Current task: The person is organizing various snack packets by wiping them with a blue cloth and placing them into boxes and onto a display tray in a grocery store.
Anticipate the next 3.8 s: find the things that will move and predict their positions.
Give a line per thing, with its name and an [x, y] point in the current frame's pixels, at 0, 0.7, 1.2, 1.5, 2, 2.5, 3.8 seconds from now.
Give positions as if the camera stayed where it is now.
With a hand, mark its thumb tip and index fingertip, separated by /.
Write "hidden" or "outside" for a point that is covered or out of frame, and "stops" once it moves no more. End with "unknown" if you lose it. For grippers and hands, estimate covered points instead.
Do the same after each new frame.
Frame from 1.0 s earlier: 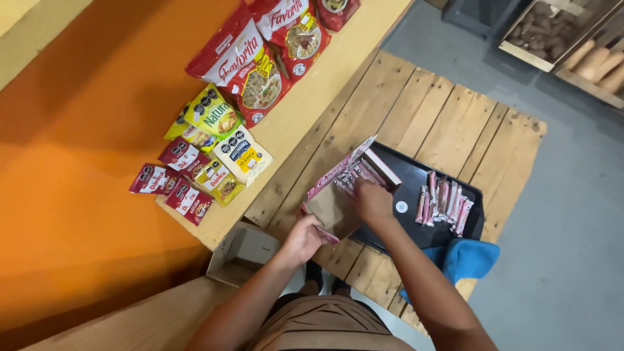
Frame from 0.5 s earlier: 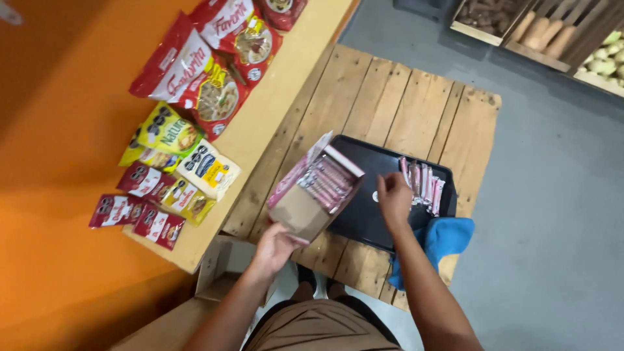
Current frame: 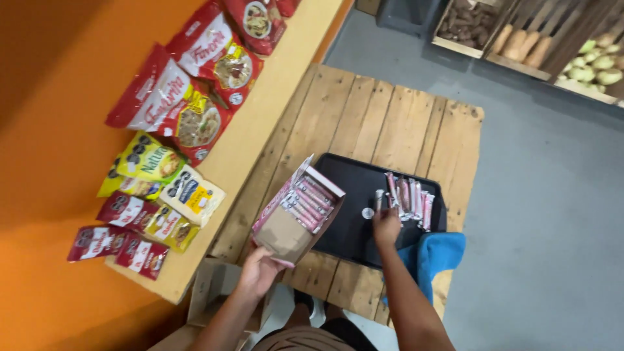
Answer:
pink cardboard snack box: [296, 214] [322, 207] [296, 215] [300, 211] [325, 211] [315, 214] [345, 205]
pink wrapped snack bar: [378, 202] [317, 210] hidden hidden hidden hidden hidden
pink wrapped snack bar: [388, 202] [388, 202] [389, 208] [368, 205] [312, 218] hidden hidden
pink wrapped snack bar: [392, 188] [392, 188] [392, 188] [392, 188] [392, 188] [388, 188] [336, 217]
left hand: [275, 251]/[276, 227] [296, 243]/[301, 228] [275, 250]/[277, 233] [276, 245]/[282, 231] [298, 247]/[299, 234] [284, 246]/[292, 235] [332, 237]/[324, 238]
right hand: [377, 212]/[382, 213] [329, 214]/[335, 212] [385, 220]/[392, 214] [370, 219]/[373, 214] [321, 226]/[329, 218] [375, 196]/[377, 194] [343, 218]/[342, 215]

